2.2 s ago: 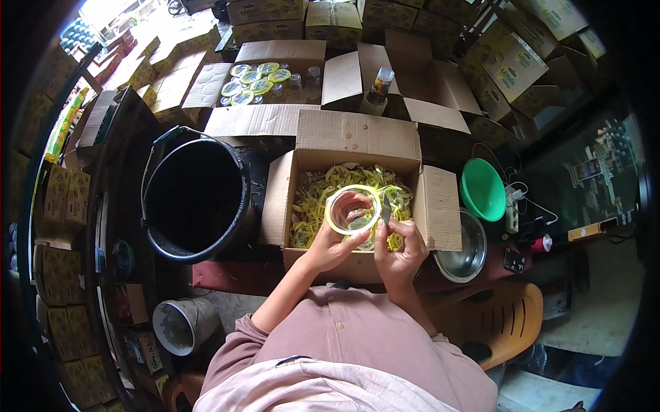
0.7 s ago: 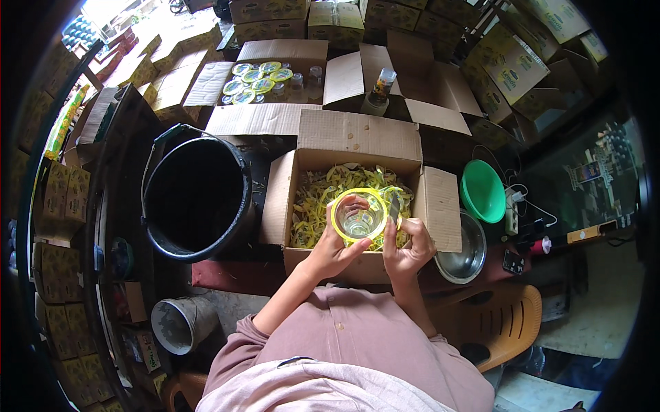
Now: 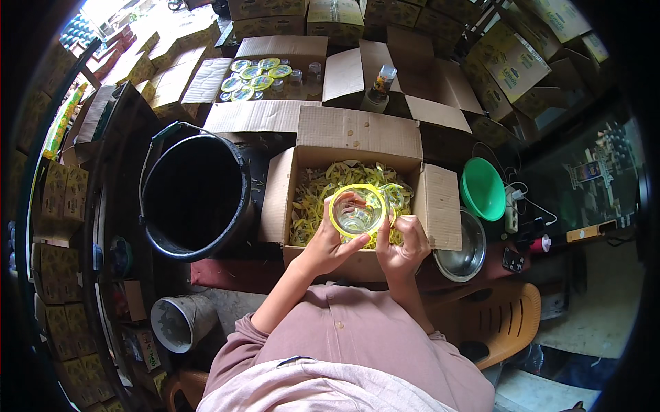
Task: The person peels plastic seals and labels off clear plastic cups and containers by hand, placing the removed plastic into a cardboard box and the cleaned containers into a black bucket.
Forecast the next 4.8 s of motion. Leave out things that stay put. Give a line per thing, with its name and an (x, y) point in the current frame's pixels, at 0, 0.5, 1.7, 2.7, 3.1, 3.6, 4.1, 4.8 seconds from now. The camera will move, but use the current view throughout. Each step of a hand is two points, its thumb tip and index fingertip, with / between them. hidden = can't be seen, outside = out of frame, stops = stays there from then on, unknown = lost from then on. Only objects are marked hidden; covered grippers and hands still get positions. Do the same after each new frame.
clear plastic cup with yellow rim: (357, 212) (364, 220) (368, 227) (364, 228) (366, 230) (359, 219) (358, 222) (362, 225)
left hand: (369, 239)/(352, 195) (374, 247)/(362, 199) (374, 255)/(367, 207) (375, 253)/(372, 214) (374, 257)/(378, 212) (371, 244)/(358, 196) (367, 247)/(361, 200) (367, 254)/(363, 201)

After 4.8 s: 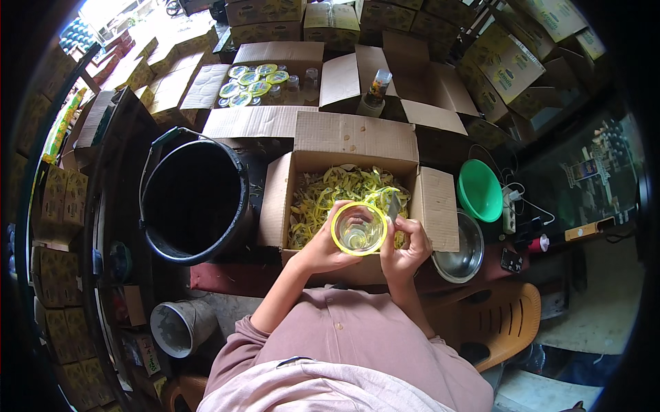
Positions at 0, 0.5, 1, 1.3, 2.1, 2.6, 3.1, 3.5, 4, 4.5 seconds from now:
clear plastic cup with yellow rim: (359, 228) (340, 215) (330, 210) (297, 194) (183, 196) (189, 219) (341, 92) (388, 78) (393, 91) (375, 80)
small metal knife: (393, 210) (392, 204) (424, 240) stops
left hand: (364, 256)/(359, 204) (353, 237)/(342, 194) (331, 215)/(327, 183) (301, 202)/(293, 165) (191, 208)/(223, 203) (166, 217)/(154, 207) (161, 218)/(141, 206) (165, 221)/(152, 207) (169, 223)/(156, 211) (182, 221)/(171, 209)
right hand: (386, 223)/(394, 222) (395, 216)/(405, 191) (422, 240)/(436, 229) (423, 244)/(445, 232) (203, 209)/(204, 177) (205, 238)/(198, 218) (361, 104)/(380, 98) (389, 74)/(402, 68) (378, 91)/(399, 88) (320, 85)/(320, 67)

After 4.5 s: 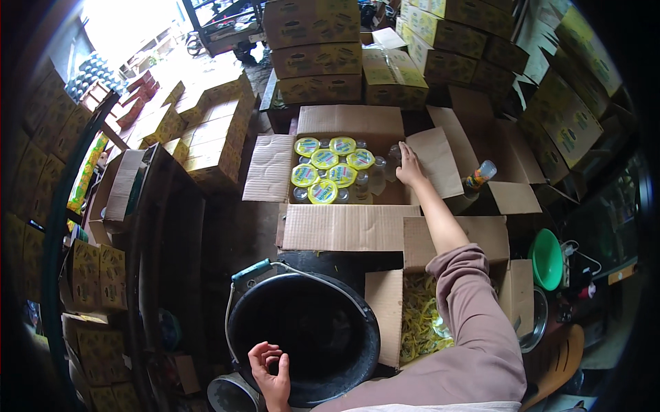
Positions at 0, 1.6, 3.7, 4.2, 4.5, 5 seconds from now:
clear plastic cup with yellow rim: (360, 161) (267, 308) (305, 311) (306, 311) (306, 311) (299, 312)
small metal knife: (511, 335) (511, 335) (287, 388) (286, 388) (287, 386) (305, 394)
left hand: (284, 355)/(268, 343) (279, 347)/(269, 333) (314, 365)/(272, 347) stops
right hand: (400, 163)/(399, 142) (414, 360)/(426, 352) (319, 386)/(303, 383) (320, 385)/(306, 384) (323, 385)/(306, 382) (341, 392)/(325, 389)

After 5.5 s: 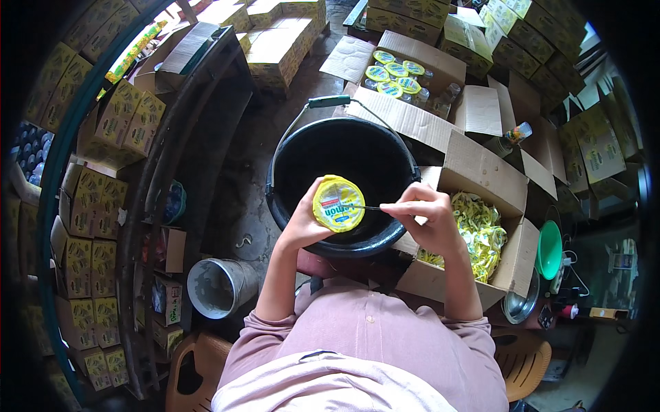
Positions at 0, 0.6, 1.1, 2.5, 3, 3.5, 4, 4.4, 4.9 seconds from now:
clear plastic cup with yellow rim: (338, 205) (342, 210) (342, 210) (343, 205) (324, 207) (317, 201) (312, 175) (316, 184) (318, 191)
small metal knife: (371, 208) (354, 208) (355, 206) (414, 203) (477, 254) (525, 270) (540, 283) (545, 288) (550, 278)
left hand: (349, 227)/(337, 180) (351, 233)/(347, 186) (351, 234)/(347, 185) (352, 226)/(345, 184) (335, 219)/(348, 190) (327, 207)/(338, 192) (322, 191)/(330, 161) (332, 205)/(317, 176) (331, 203)/(310, 178)
right hand: (398, 214)/(386, 207) (378, 213)/(366, 210) (380, 211)/(366, 210) (433, 213)/(429, 203) (467, 260)/(475, 251) (505, 274)/(512, 267) (516, 280)/(521, 273) (521, 279)/(524, 275) (525, 268)/(528, 267)

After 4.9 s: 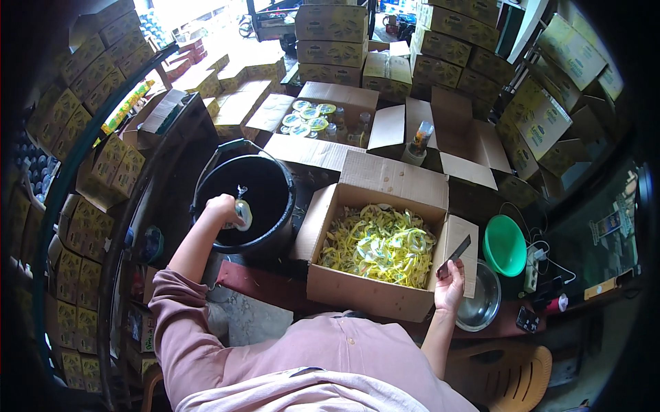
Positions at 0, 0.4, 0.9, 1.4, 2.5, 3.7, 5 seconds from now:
clear plastic cup with yellow rim: (233, 214) (234, 214) (232, 205) (233, 193) (363, 220) (380, 240) (382, 245)
small metal knife: (457, 253) (459, 248) (455, 248) (465, 256) (412, 220) (392, 233) (389, 240)
left hand: (242, 223)/(228, 205) (241, 225)/(227, 205) (244, 215)/(228, 197) (245, 210)/(230, 193) (365, 242)/(357, 199) (382, 261)/(385, 228) (389, 264)/(388, 230)
right hand: (452, 262)/(457, 260) (454, 257)/(460, 253) (450, 257)/(457, 251) (460, 265)/(467, 260) (417, 236)/(419, 228) (409, 245)/(402, 230) (409, 243)/(403, 220)

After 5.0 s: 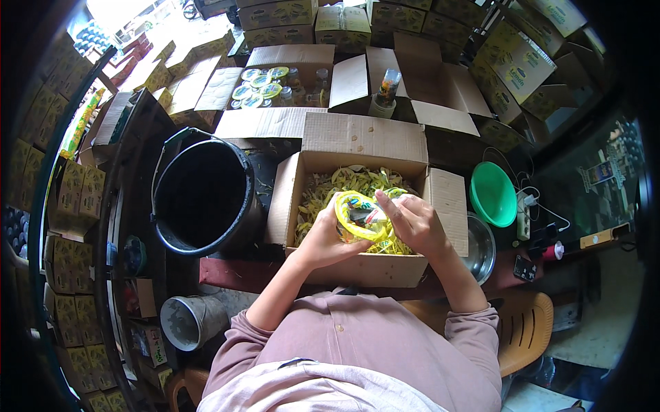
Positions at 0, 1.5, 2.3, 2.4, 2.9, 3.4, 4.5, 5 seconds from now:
clear plastic cup with yellow rim: (358, 219) (360, 243) (341, 218) (343, 208) (348, 213) (351, 219) (357, 249) (336, 239)
small metal knife: (365, 214) (362, 229) (398, 211) (397, 211) (374, 204) (361, 208) (364, 229) (351, 226)
left hand: (369, 241)/(363, 201) (368, 266)/(377, 238) (343, 240)/(352, 200) (343, 236)/(348, 194) (346, 241)/(344, 189) (353, 245)/(350, 193) (350, 268)/(374, 253) (306, 239)/(362, 250)
right hand: (389, 213)/(378, 190) (389, 216)/(377, 193) (415, 224)/(406, 179) (411, 226)/(402, 185) (401, 204)/(397, 196) (392, 211)/(386, 200) (381, 220)/(381, 214) (372, 216)/(372, 214)

